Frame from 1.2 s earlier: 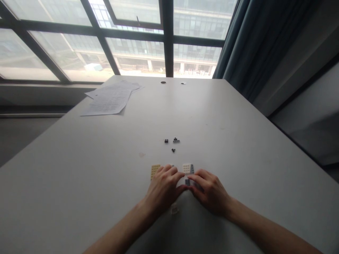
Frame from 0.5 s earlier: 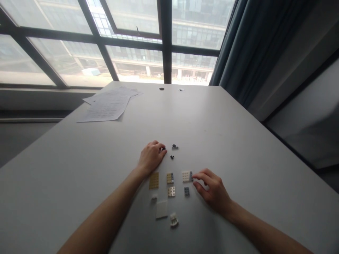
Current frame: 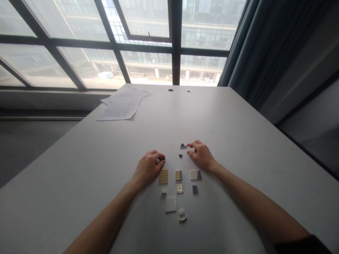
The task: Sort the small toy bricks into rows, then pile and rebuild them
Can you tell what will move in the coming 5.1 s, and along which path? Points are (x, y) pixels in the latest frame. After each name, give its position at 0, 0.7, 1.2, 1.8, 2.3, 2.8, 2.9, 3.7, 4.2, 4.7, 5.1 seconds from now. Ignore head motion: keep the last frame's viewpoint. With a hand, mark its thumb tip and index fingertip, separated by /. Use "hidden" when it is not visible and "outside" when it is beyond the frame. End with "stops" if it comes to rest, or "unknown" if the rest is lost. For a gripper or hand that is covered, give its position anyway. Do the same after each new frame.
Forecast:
thin gray strip brick: (184, 147) (184, 147) (187, 152) (205, 179) (203, 175) stops
small black connector piece: (181, 156) (181, 156) (181, 156) (181, 156) (181, 156) (181, 156) (181, 156) (181, 156) (184, 154) (202, 157) (205, 152)
left hand: (163, 161)/(165, 160) (162, 159)/(163, 158) (162, 159)/(162, 159) (162, 160)/(163, 159) (162, 160)/(163, 160) (162, 160)/(163, 160) (162, 160)/(163, 160) (159, 161)/(163, 158) (163, 162)/(164, 160) (178, 145)/(185, 144) (180, 146)/(183, 147)
right hand: (189, 152)/(187, 147) (195, 151)/(194, 154) (188, 155)/(187, 151) (209, 182)/(206, 175) (206, 177)/(202, 171) (206, 178)/(202, 171) (205, 179)/(202, 171) (188, 160)/(184, 154) (186, 156)/(183, 155) (204, 157)/(201, 157) (207, 154)/(204, 153)

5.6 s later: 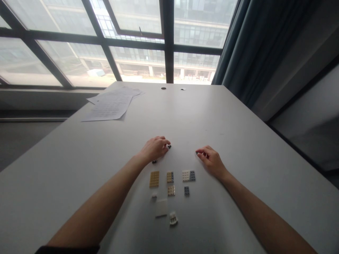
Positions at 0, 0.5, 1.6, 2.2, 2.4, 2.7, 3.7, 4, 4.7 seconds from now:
small black connector piece: (197, 152) (199, 149) (183, 158) (181, 158) (184, 155) (201, 178) (199, 187) stops
small black connector piece: (169, 147) (176, 142) (181, 157) (185, 157) (187, 156) (204, 177) (202, 186) stops
left hand: (166, 148)/(171, 146) (175, 143)/(176, 145) (181, 160)/(182, 157) (155, 166)/(155, 166) (151, 167)/(152, 167) (150, 167)/(152, 165) (167, 159)/(172, 158) (190, 162)/(193, 161) (140, 175)/(143, 169)
right hand: (199, 154)/(196, 153) (202, 150)/(198, 150) (185, 159)/(183, 158) (183, 160)/(181, 158) (186, 156)/(184, 156) (204, 179)/(200, 176) (202, 188)/(199, 183) (203, 186)/(199, 182) (206, 184)/(202, 182)

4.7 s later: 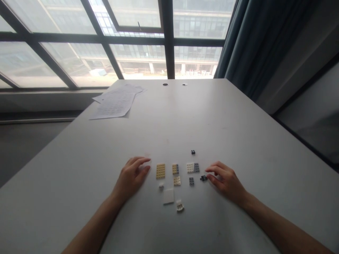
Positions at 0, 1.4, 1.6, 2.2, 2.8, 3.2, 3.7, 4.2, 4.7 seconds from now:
black square brick: (193, 152) (193, 152) (193, 151) (226, 142) stops
large tan studded plate: (160, 171) (160, 171) (160, 166) (209, 144) (216, 142) stops
tan and gray plate: (175, 169) (175, 169) (175, 169) (175, 169) (175, 169) (175, 169) (175, 169) (212, 152) (216, 153)
left hand: (147, 168)/(149, 162) (161, 175)/(163, 167) (161, 170)/(162, 162) (211, 146)/(211, 140) (219, 145)/(219, 136) (178, 153)/(177, 144) (177, 173)/(181, 167) (215, 157)/(218, 149) (221, 156)/(222, 146)
right hand: (209, 175)/(206, 173) (199, 159)/(196, 154) (193, 153)/(190, 151) (227, 142)/(223, 142) (227, 140)/(224, 139) (228, 140)/(225, 138) (232, 141)/(230, 141) (233, 140)/(231, 139) (235, 138)/(233, 138)

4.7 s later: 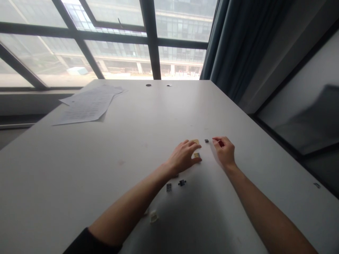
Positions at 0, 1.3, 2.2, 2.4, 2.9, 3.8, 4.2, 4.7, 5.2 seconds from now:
thin gray strip brick: (177, 173) (177, 173) (177, 173) (177, 173) (177, 173) (177, 171) (176, 165) (176, 166) (217, 153)
small black connector piece: (181, 183) (181, 183) (181, 183) (181, 183) (181, 183) (178, 178) stops
white and gray plate: hidden (170, 174) (195, 154) (210, 151) (208, 152) stops
left hand: (200, 158)/(201, 148) (127, 172)/(130, 168) (128, 173)/(131, 168) stops
right hand: (215, 140)/(213, 139) (170, 178)/(167, 171) (194, 159)/(193, 152) (208, 153)/(208, 149) (209, 156)/(206, 148) (178, 174)/(175, 169) (177, 166)/(175, 165) (178, 170)/(175, 165) (219, 154)/(217, 150)

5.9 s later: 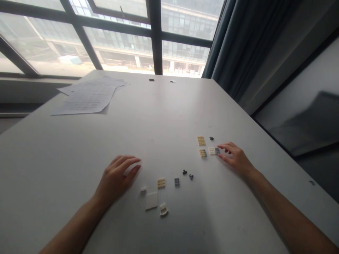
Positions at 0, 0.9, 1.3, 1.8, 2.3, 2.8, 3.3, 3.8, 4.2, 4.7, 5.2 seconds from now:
small black connector piece: (185, 172) (188, 173) (187, 172) (185, 172) (185, 172) (185, 172) (184, 172) (208, 173) (220, 162) stops
small black connector piece: (191, 176) (191, 173) (190, 171) (188, 172) (188, 172) (188, 173) (188, 172) (211, 173) (223, 161) stops
left hand: (139, 168)/(140, 163) (186, 172)/(187, 173) (156, 166)/(156, 165) (135, 174)/(137, 170) (136, 174)/(137, 171) (135, 175)/(137, 172) (136, 175)/(137, 172) (137, 175)/(137, 171) (137, 174)/(138, 171) (137, 175)/(138, 171) (156, 187)/(158, 176)
right hand: (220, 155)/(217, 148) (190, 177)/(189, 173) (189, 175)/(186, 170) (187, 176)/(185, 171) (187, 178)/(184, 170) (189, 176)/(189, 174) (186, 175)/(185, 173) (211, 175)/(208, 174) (223, 163)/(220, 162) (224, 163)/(221, 159) (191, 185)/(187, 177)

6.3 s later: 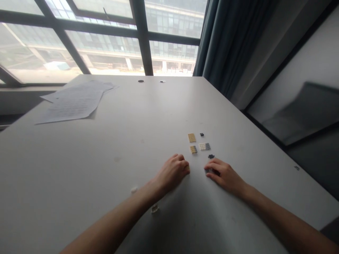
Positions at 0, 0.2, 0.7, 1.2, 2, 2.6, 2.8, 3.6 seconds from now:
small tan studded plate: (193, 167) (200, 164) stops
small gray studded plate: (208, 171) (217, 166) stops
small white brick: (134, 190) (134, 190) (133, 191) (133, 193) (177, 182) (204, 175) stops
flat white square tile: (143, 201) (143, 201) (143, 201) (143, 201) (143, 201) (143, 201) (143, 201) (190, 174)
curved white brick: (155, 209) (155, 209) (155, 209) (155, 209) (216, 186) hidden hidden (221, 175)
left hand: (190, 170)/(187, 173) (201, 164)/(198, 168) (186, 171)/(187, 162) (132, 195)/(137, 188) (194, 179)/(193, 180) (154, 189)/(156, 181) (129, 213)/(137, 198) (194, 175)/(194, 177)
right hand: (209, 174)/(205, 171) (217, 169)/(214, 165) (218, 169)/(215, 163) (160, 216)/(156, 204) (217, 188)/(213, 184) (215, 182)/(210, 175) (199, 188)/(194, 183) (230, 156)/(228, 153)

